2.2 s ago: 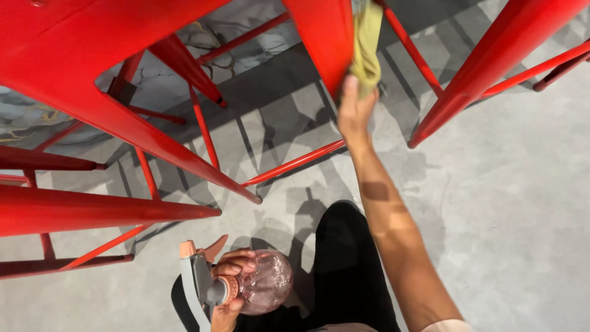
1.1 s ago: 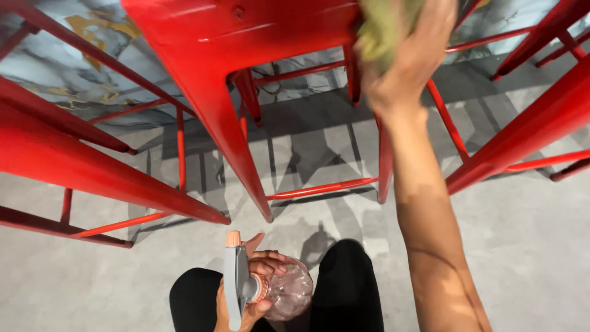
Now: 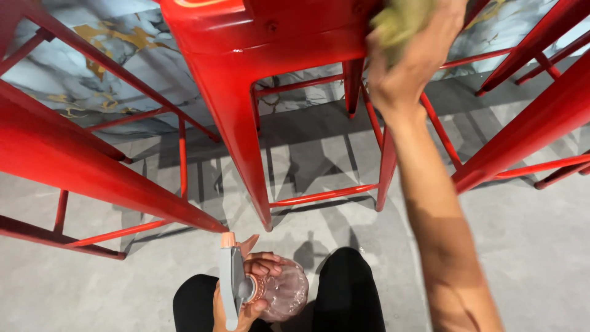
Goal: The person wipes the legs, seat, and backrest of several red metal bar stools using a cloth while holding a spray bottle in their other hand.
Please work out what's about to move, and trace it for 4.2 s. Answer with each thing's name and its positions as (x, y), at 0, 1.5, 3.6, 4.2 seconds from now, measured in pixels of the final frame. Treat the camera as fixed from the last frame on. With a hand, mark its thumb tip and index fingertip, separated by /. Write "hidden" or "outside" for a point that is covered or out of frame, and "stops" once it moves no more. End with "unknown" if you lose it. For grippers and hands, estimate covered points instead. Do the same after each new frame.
yellow-green cloth with dark edge: (402, 23) hidden hidden (298, 6)
pink spray bottle with grey trigger head: (260, 287) (257, 283) (262, 278) (191, 260)
left hand: (266, 298)/(260, 251) (269, 293)/(264, 266) (276, 292)/(270, 263) (213, 269)/(193, 238)

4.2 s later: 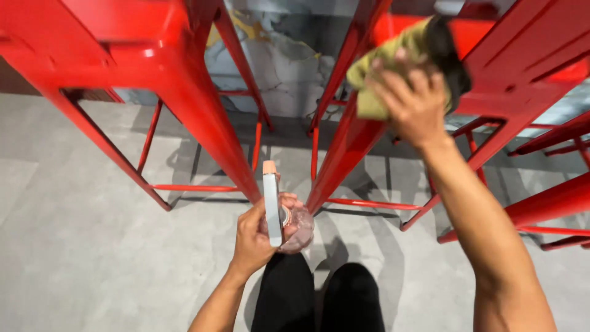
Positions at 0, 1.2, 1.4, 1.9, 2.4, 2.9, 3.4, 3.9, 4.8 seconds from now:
yellow-green cloth with dark edge: (410, 65) (493, 70) outside (456, 142) (580, 133) outside (485, 127) (389, 128) (421, 50)
pink spray bottle with grey trigger head: (286, 217) (371, 93) (374, 119) (363, 167) (389, 152) (311, 105) (245, 140) (229, 165) (235, 154)
left hand: (300, 228)/(290, 202) (385, 104)/(386, 65) (384, 140)/(389, 97) (386, 193)/(357, 170) (404, 189)/(405, 136) (320, 142)/(320, 87) (266, 167)/(265, 122) (247, 183)/(240, 143) (255, 169)/(249, 137)
right hand: (381, 101)/(367, 88) (418, 95)/(448, 56) (530, 100)/(577, 81) (479, 147)/(467, 145) (567, 154)/(565, 135) (483, 133)/(494, 104) (427, 134)/(436, 115) (347, 135)/(349, 109) (387, 80)/(368, 45)

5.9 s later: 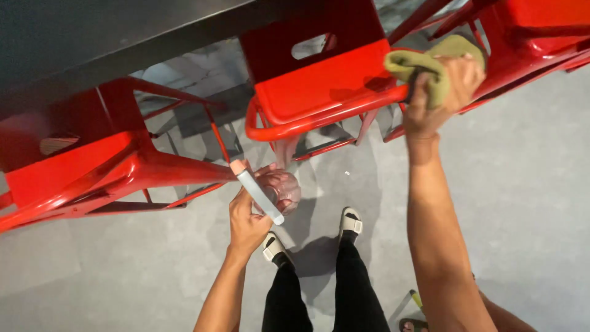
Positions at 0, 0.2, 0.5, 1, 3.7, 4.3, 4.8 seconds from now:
yellow-green cloth with dark edge: (435, 66) (336, 112) (405, 105) (364, 122) (404, 63) (366, 94) (296, 147)
pink spray bottle with grey trigger head: (269, 192) (287, 186) (297, 194) (294, 191) (330, 181) (307, 185) (257, 203)
left hand: (290, 203)/(276, 187) (307, 198)/(289, 180) (318, 206)/(283, 165) (307, 196)/(297, 185) (341, 182)/(334, 167) (314, 190)/(309, 174) (269, 207)/(261, 197)
right hand: (404, 79)/(409, 69) (304, 142)/(304, 116) (363, 126)/(387, 116) (337, 133)/(369, 110) (353, 70)/(359, 48) (342, 103)/(339, 94) (295, 156)/(281, 153)

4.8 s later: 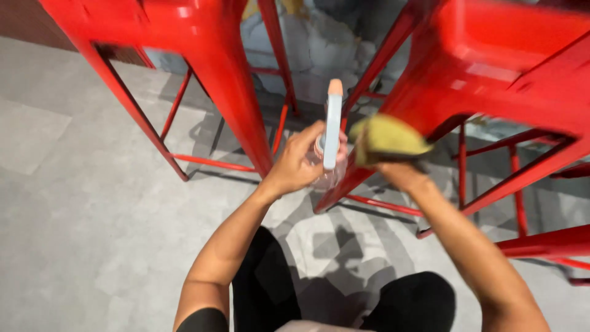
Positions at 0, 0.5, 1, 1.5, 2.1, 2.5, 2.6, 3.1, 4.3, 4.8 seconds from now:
yellow-green cloth with dark edge: (389, 141) (480, 77) (208, 45) (119, 48) (160, 52) (235, 87) (221, 96) (148, 131) (134, 167) (59, 196)
pink spray bottle with grey trigger head: (331, 143) (253, 90) outside outside outside (37, 62) (14, 70) outside outside outside
red metal bar stool with low backrest: (175, 41) (175, 41) (228, 68) (211, 76) (228, 77) (243, 85) (235, 85) (195, 102) (252, 141) (206, 148)
left hand: (342, 158)/(341, 138) (274, 109)/(277, 75) outside outside outside (50, 66)/(45, 10) (36, 74)/(24, 14) outside outside outside
right hand: (378, 152)/(367, 137) (424, 100)/(415, 55) (191, 61)/(170, 1) (115, 72)/(52, 9) (124, 65)/(109, 32) (203, 89)/(202, 75) (194, 97)/(186, 82) (123, 128)/(105, 120) (96, 159)/(93, 150) (8, 190)/(6, 186)

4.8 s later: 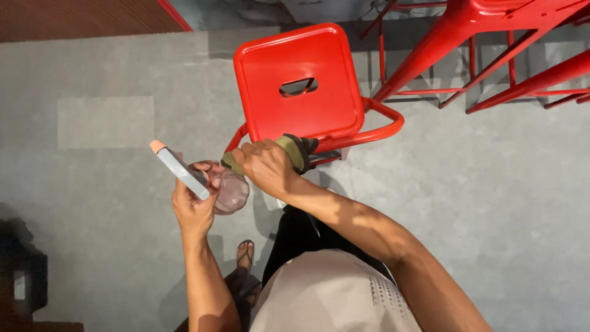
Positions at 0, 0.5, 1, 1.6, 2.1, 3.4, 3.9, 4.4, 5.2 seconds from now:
yellow-green cloth with dark edge: (275, 154) (391, 146) (390, 142) (322, 135) (383, 113) (360, 79) (362, 74) (365, 70) (334, 98)
pink spray bottle with grey trigger head: (207, 182) (266, 197) (257, 198) (253, 197) (293, 190) (272, 184) (277, 191) (279, 195) (281, 196)
red metal bar stool with low backrest: (301, 95) (322, 105) (319, 102) (307, 91) (329, 80) (299, 55) (296, 100) stops
left hand: (220, 177)/(208, 167) (271, 202)/(266, 187) (268, 197)/(263, 189) (266, 197)/(256, 186) (305, 200)/(286, 170) (281, 200)/(281, 181) (282, 201)/(284, 185) (287, 199)/(283, 180) (289, 201)/(284, 184)
right hand: (247, 161)/(247, 159) (364, 168)/(350, 142) (372, 158)/(363, 141) (293, 163)/(286, 129) (349, 130)/(349, 105) (322, 90)/(335, 76) unknown

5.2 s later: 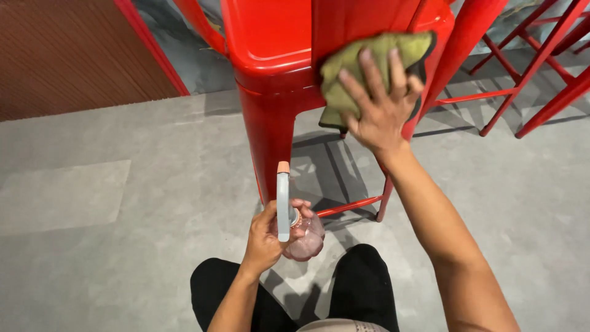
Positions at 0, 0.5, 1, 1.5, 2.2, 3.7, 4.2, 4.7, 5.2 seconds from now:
yellow-green cloth with dark edge: (373, 78) (408, 64) (443, 81) (452, 112) (424, 147) (396, 85) (346, 103) (329, 145) (360, 106)
pink spray bottle with grey trigger head: (295, 221) (294, 216) (300, 215) (301, 216) (304, 213) (300, 218) (297, 228) (299, 242) (312, 227)
left hand: (307, 230)/(301, 203) (296, 217)/(295, 192) (305, 215)/(301, 193) (310, 222)/(307, 196) (315, 218)/(310, 194) (312, 232)/(302, 201) (311, 239)/(300, 212) (312, 254)/(305, 227) (328, 244)/(320, 213)
right hand: (344, 97)/(343, 61) (371, 90)/(375, 58) (426, 92)/(461, 68) (438, 117)/(470, 96) (423, 137)/(445, 122) (364, 111)/(362, 86) (313, 142)/(305, 117) (324, 166)/(304, 160) (336, 129)/(321, 112)

